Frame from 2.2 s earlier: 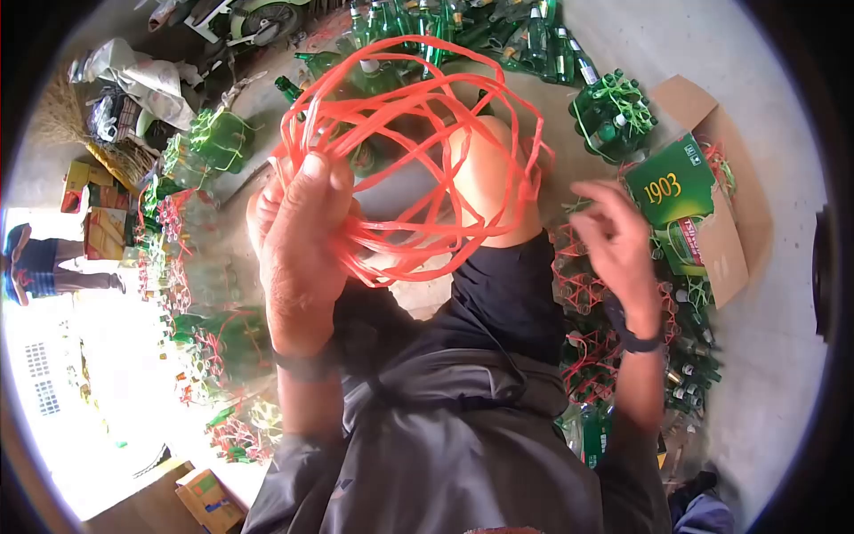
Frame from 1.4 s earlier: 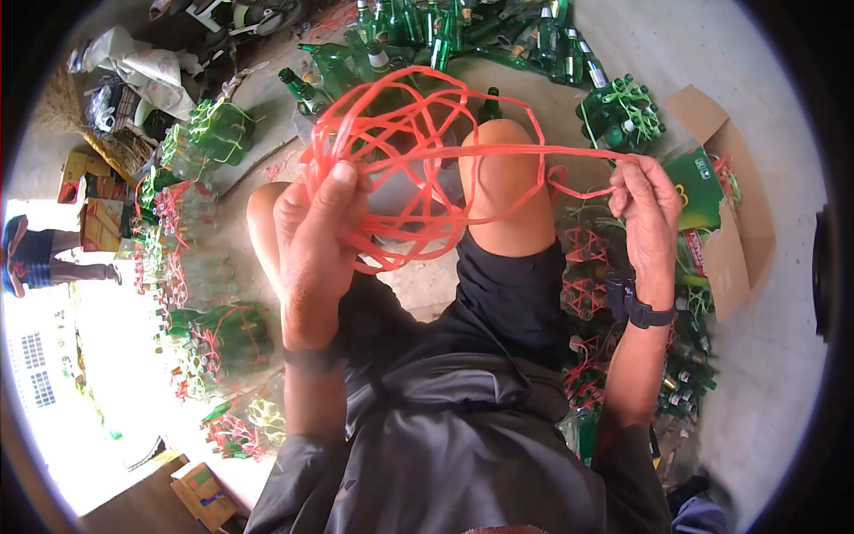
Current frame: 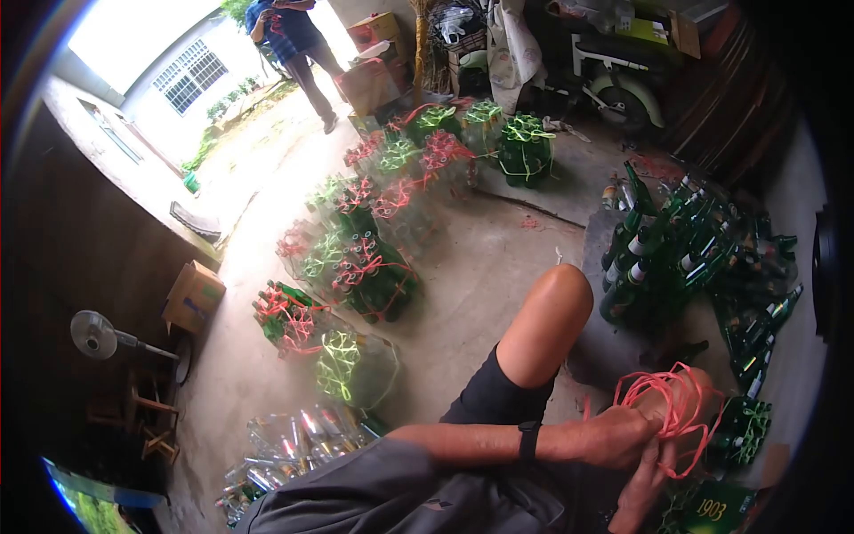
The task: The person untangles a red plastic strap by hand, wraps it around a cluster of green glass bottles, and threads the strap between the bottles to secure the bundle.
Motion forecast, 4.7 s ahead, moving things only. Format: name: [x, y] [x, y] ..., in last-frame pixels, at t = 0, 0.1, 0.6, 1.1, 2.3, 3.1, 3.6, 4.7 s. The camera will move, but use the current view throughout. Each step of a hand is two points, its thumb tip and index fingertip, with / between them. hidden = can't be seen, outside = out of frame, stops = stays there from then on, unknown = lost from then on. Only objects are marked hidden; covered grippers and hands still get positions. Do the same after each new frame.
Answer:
red plastic strap: [667, 414] [669, 415] [674, 423] [708, 416] [692, 385] [736, 358] [750, 351] [731, 435]
left hand: [643, 449]/[650, 431] [642, 451]/[647, 435] [653, 455]/[654, 444] [673, 434]/[682, 423] [731, 301]/[731, 304] [747, 347]/[738, 350] [758, 362]/[737, 379] [712, 386]/[701, 397]
right hand: [654, 439]/[660, 418] [656, 439]/[660, 420] [666, 439]/[671, 426] [698, 439]/[696, 433] [738, 430]/[736, 428] [702, 438]/[703, 436] [735, 375]/[742, 348] [731, 485]/[727, 481]

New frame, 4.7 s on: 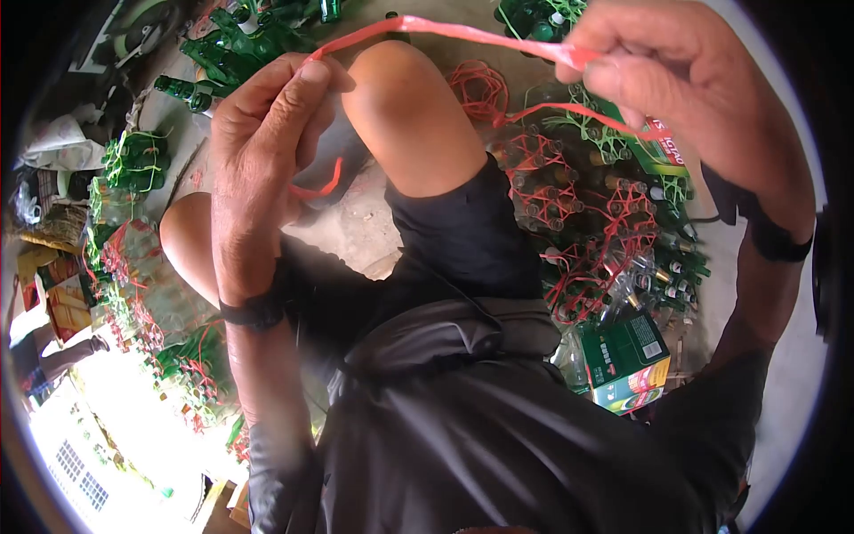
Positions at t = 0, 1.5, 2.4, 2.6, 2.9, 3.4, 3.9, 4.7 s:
red plastic strap: [460, 32] [172, 30] [395, 74] [400, 77] [270, 155] [235, 131] stops
left hand: [320, 63]/[345, 85] [138, 100]/[152, 101] [215, 118]/[226, 124] [220, 118]/[229, 122] [224, 123]/[232, 125] [236, 139]/[251, 139] [253, 149]/[271, 149] [286, 131]/[288, 144]
right hand: [601, 77]/[583, 79] outside [294, 30]/[296, 34] [301, 36]/[301, 41] [314, 40]/[313, 43] [335, 49]/[329, 49] [335, 83]/[337, 77] [323, 84]/[332, 78]

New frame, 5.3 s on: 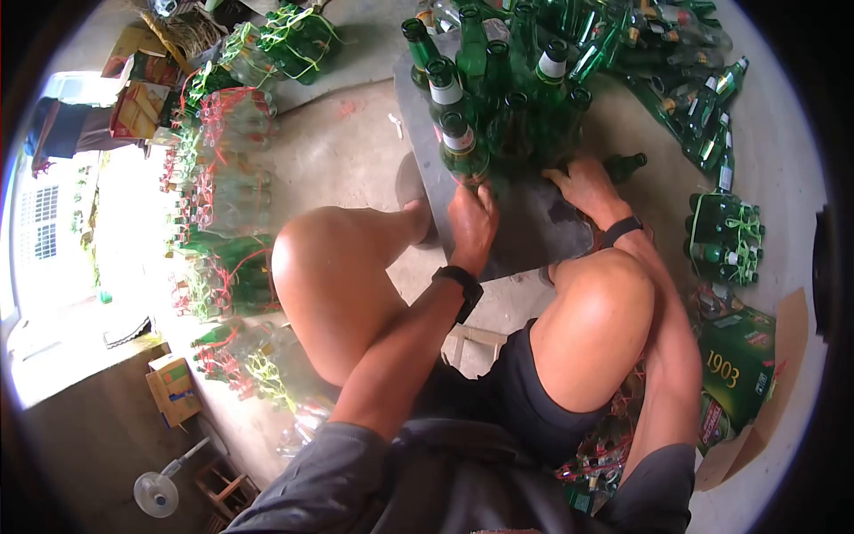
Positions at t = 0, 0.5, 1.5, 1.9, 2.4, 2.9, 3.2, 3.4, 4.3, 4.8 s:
red plastic strap: [443, 144] [452, 172] [471, 180] [488, 185] [525, 185] [559, 192] [575, 194] [584, 192] [582, 185] [576, 180]
left hand: [487, 181]/[480, 186] [481, 176]/[476, 179] [492, 180]/[514, 184] [524, 187]/[541, 191] [559, 183]/[573, 187] [534, 175]/[547, 182] [548, 177]/[562, 187] [555, 176]/[571, 185] [569, 172]/[582, 180] [569, 174]/[580, 179]
right hand: [547, 173]/[561, 154] [542, 168]/[558, 161] [560, 172]/[563, 175] [569, 179]/[577, 194] [572, 199]/[570, 216] [576, 196]/[578, 211] [597, 187]/[596, 201] [611, 187]/[612, 203] [601, 184]/[584, 196] [591, 174]/[585, 181]

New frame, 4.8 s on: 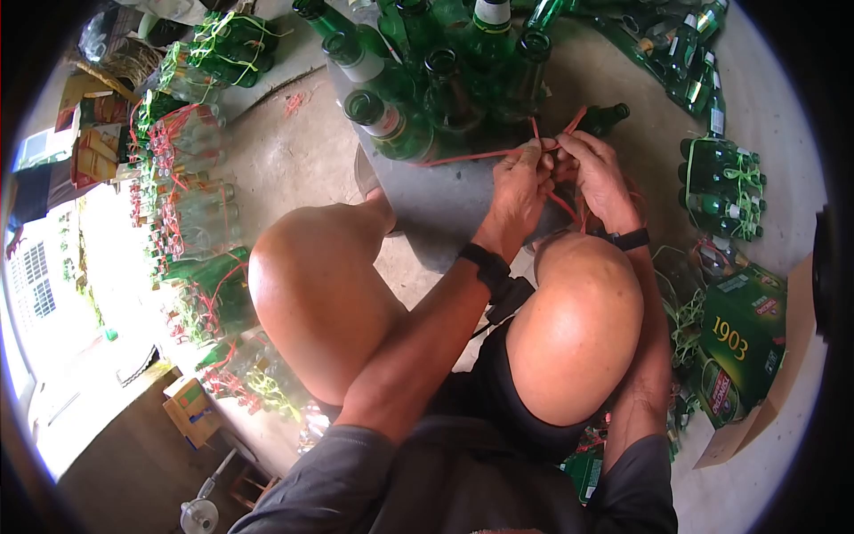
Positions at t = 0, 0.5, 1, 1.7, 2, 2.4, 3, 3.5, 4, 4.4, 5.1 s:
red plastic strap: [547, 146] [545, 146] [544, 141] [533, 137] [523, 142] [535, 139] [535, 139] [536, 130] [531, 126] stops
left hand: [537, 140]/[552, 143] [536, 144]/[535, 140] [539, 145]/[534, 134] [537, 139]/[541, 141] [537, 138]/[541, 146] [531, 132]/[534, 141] [532, 135]/[533, 153] [531, 132]/[519, 143] [526, 132]/[519, 135] [524, 133]/[518, 138] [523, 134]/[524, 140]
right hand: [565, 136]/[559, 145] [566, 134]/[562, 146] [563, 127]/[562, 144] [549, 110]/[546, 124] [538, 123]/[537, 131] [546, 119]/[541, 130] [550, 141]/[553, 157] [557, 125]/[561, 124] [551, 120]/[549, 108] [543, 122]/[534, 107] [544, 111]/[535, 110]

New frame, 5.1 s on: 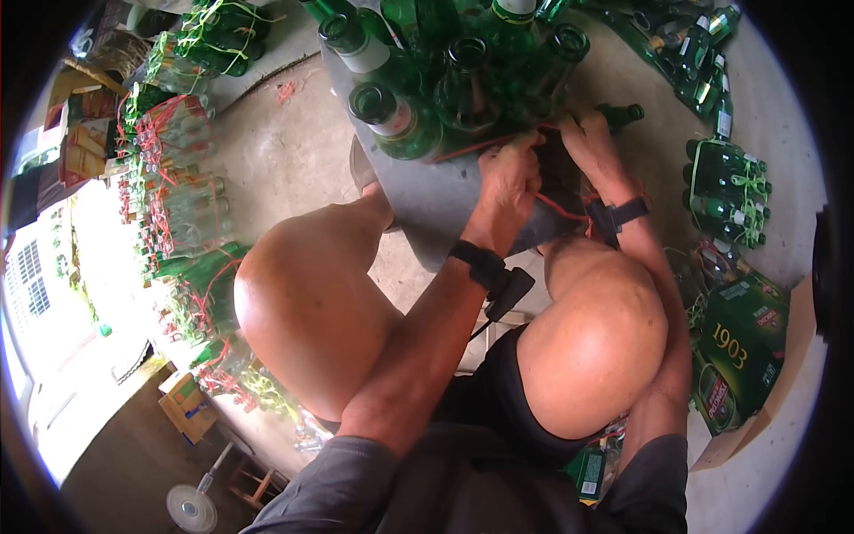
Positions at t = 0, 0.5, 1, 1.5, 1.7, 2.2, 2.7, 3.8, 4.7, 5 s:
red plastic strap: [539, 128] [532, 132] [522, 135] [535, 131] [533, 133] [529, 136] [529, 136] [535, 137] stops
left hand: [534, 133]/[535, 139] [532, 132]/[533, 142] [532, 135]/[531, 142] [538, 133]/[543, 138] [543, 138]/[552, 146] [546, 146]/[553, 154] [527, 149]/[544, 159] [536, 151]/[534, 140] [539, 140]/[538, 137] [534, 143]/[536, 144]
right hand: [557, 108]/[547, 107] [549, 88]/[549, 76] [540, 96]/[547, 73] [562, 129]/[563, 130] [561, 140]/[563, 145] [541, 128]/[540, 134] [537, 139]/[532, 144] [542, 139]/[535, 146] [546, 140]/[539, 144] [547, 142]/[542, 143]

